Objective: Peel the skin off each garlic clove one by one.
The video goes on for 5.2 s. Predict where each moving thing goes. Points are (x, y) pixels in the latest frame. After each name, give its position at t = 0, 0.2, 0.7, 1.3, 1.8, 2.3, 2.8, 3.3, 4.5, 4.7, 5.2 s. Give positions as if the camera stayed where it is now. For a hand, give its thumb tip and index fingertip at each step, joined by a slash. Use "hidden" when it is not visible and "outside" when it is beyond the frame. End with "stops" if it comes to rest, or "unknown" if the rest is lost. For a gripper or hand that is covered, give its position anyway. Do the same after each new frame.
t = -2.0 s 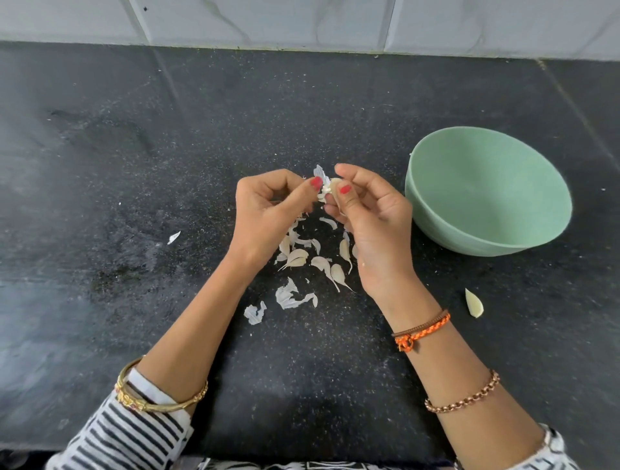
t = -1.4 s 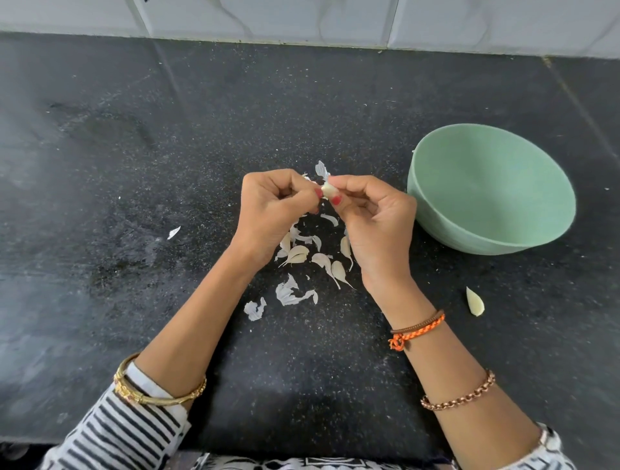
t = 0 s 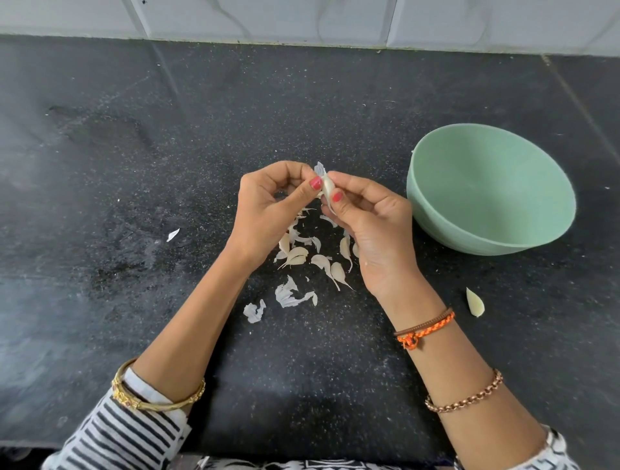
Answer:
left hand: (321, 177)/(322, 181) (319, 180)/(318, 185) (324, 183)/(325, 195) (305, 177)/(300, 209) (318, 186)/(331, 176) (320, 184)/(322, 166) (319, 191)/(331, 182) (317, 203)/(327, 202) (326, 187)/(332, 173) (325, 189)/(331, 177) (321, 188)/(326, 196)
right hand: (323, 193)/(325, 174) (319, 196)/(317, 176) (326, 196)/(321, 180) (336, 189)/(324, 174) (342, 183)/(330, 182) (348, 177)/(342, 175) (341, 178)/(329, 181) (329, 191)/(322, 188) (337, 182)/(331, 181) (338, 183)/(338, 184) (334, 181)/(332, 184)

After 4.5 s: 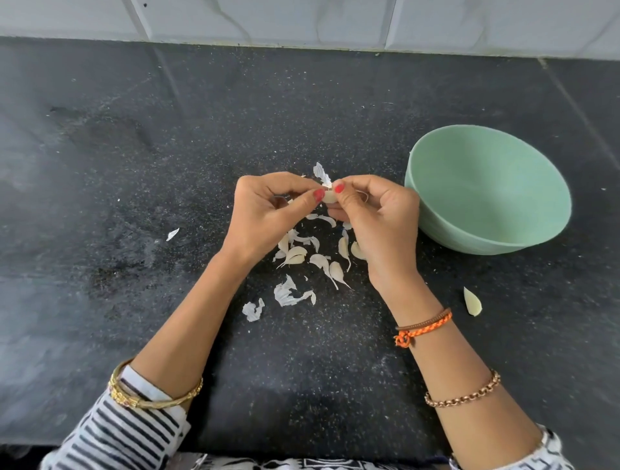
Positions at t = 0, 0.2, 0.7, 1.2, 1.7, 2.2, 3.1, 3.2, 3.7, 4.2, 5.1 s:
plump garlic clove: (329, 197) (331, 196) (327, 197) (320, 194) (305, 208) (326, 185) (319, 198) (320, 196) (327, 191) (320, 186) (320, 195)
left hand: (324, 187)/(330, 173) (324, 189)/(330, 177) (319, 188)/(324, 195) (313, 176)/(317, 191) (269, 153)/(277, 167) (319, 188)/(330, 185) (318, 196)/(312, 213) (311, 194)/(312, 204) (321, 187)/(330, 180) (311, 178)/(318, 199) (321, 182)/(324, 185)
right hand: (335, 182)/(329, 181) (336, 183)/(336, 183) (332, 181)/(330, 183) (327, 182)/(327, 181) (309, 209)/(321, 181) (334, 189)/(336, 177) (335, 192)/(319, 187) (334, 186)/(318, 185) (336, 182)/(326, 180) (337, 179)/(325, 193) (334, 183)/(324, 214)

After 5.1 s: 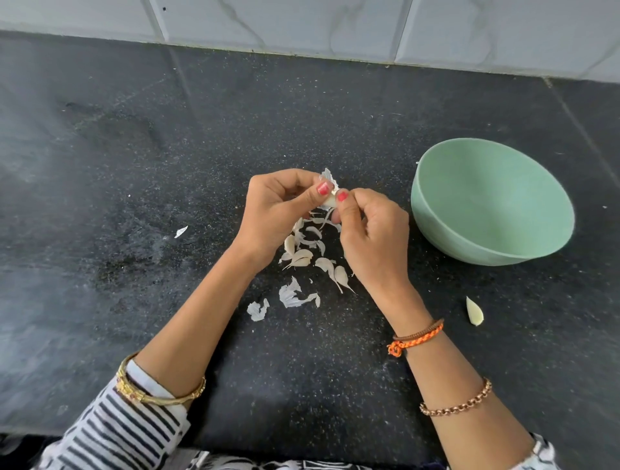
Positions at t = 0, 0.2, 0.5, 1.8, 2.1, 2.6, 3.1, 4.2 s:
left hand: (330, 187)/(334, 189) (335, 186)/(335, 189) (324, 177)/(325, 181) (326, 181)/(320, 200) (326, 174)/(329, 182) (332, 188)/(339, 189) (328, 184)/(335, 191) (327, 177)/(331, 191)
right hand: (343, 189)/(332, 218) (337, 188)/(331, 223) (337, 190)/(329, 188) (330, 195)/(336, 216) (339, 190)/(343, 212) (341, 191)/(340, 219) (351, 186)/(349, 209) (333, 191)/(332, 185)

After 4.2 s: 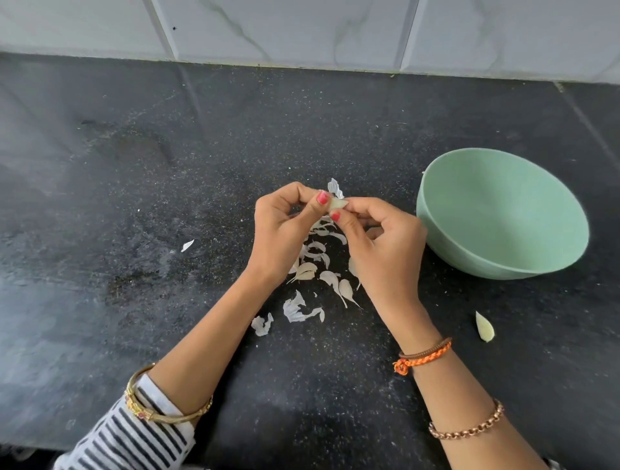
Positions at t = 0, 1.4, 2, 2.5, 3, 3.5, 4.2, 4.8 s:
plump garlic clove: (335, 204) (334, 203) (325, 209) (318, 217) (406, 268) (480, 319) (471, 335) (471, 335)
small curved garlic clove: (353, 266) (353, 266) (353, 266) (353, 266) (353, 266) (353, 266) (353, 266) (363, 254)
left hand: (330, 191)/(334, 205) (324, 193)/(329, 189) (319, 186)/(329, 203) (307, 182)/(296, 222) (319, 212)/(332, 196) (339, 221)/(347, 210) (327, 220)/(338, 208) (327, 215)/(334, 204)
right hand: (336, 204)/(335, 199) (349, 199)/(330, 215) (328, 204)/(332, 192) (318, 225)/(313, 201) (409, 272)/(400, 255) (487, 322)/(493, 313) (373, 297)/(373, 273) (356, 242)/(356, 225)

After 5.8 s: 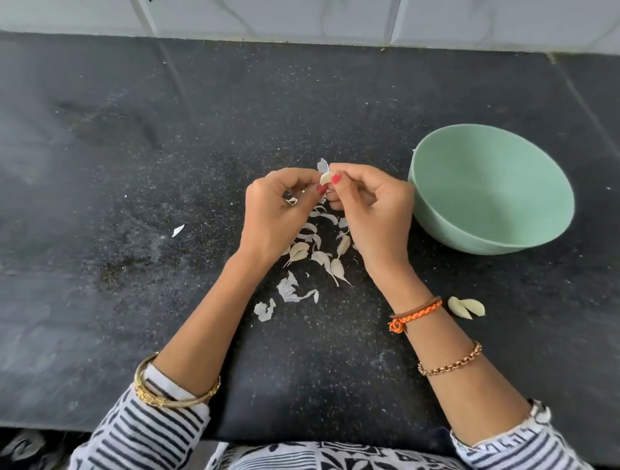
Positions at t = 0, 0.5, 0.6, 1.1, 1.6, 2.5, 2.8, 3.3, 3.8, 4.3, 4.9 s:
left hand: (324, 182)/(330, 175) (320, 181)/(325, 181) (323, 182)/(325, 182) (309, 191)/(305, 198) (294, 181)/(293, 190) (317, 178)/(323, 174) (316, 183)/(325, 179) (314, 181)/(317, 164) (315, 191)/(314, 175) (322, 189)/(318, 180) (318, 188)/(307, 171)
right hand: (338, 171)/(331, 164) (335, 179)/(328, 169) (334, 180)/(328, 171) (323, 184)/(318, 175) (321, 178)/(319, 170) (332, 180)/(324, 172) (330, 184)/(325, 180) (331, 181)/(322, 177) (335, 184)/(331, 180) (338, 182)/(329, 176) (334, 182)/(325, 180)

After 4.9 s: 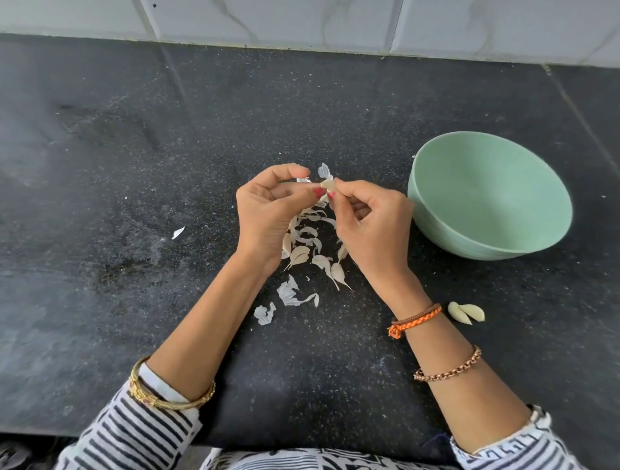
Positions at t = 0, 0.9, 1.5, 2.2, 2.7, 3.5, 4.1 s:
left hand: (320, 192)/(310, 175) (320, 181)/(329, 174) (318, 196)/(312, 203) (310, 189)/(302, 215) (320, 182)/(330, 179) (320, 188)/(328, 176) (317, 187)/(324, 179)
right hand: (336, 186)/(327, 184) (338, 187)/(328, 174) (333, 190)/(327, 177) (330, 182)/(322, 176) (339, 185)/(329, 173) (338, 189)/(328, 194) (336, 191)/(331, 199)

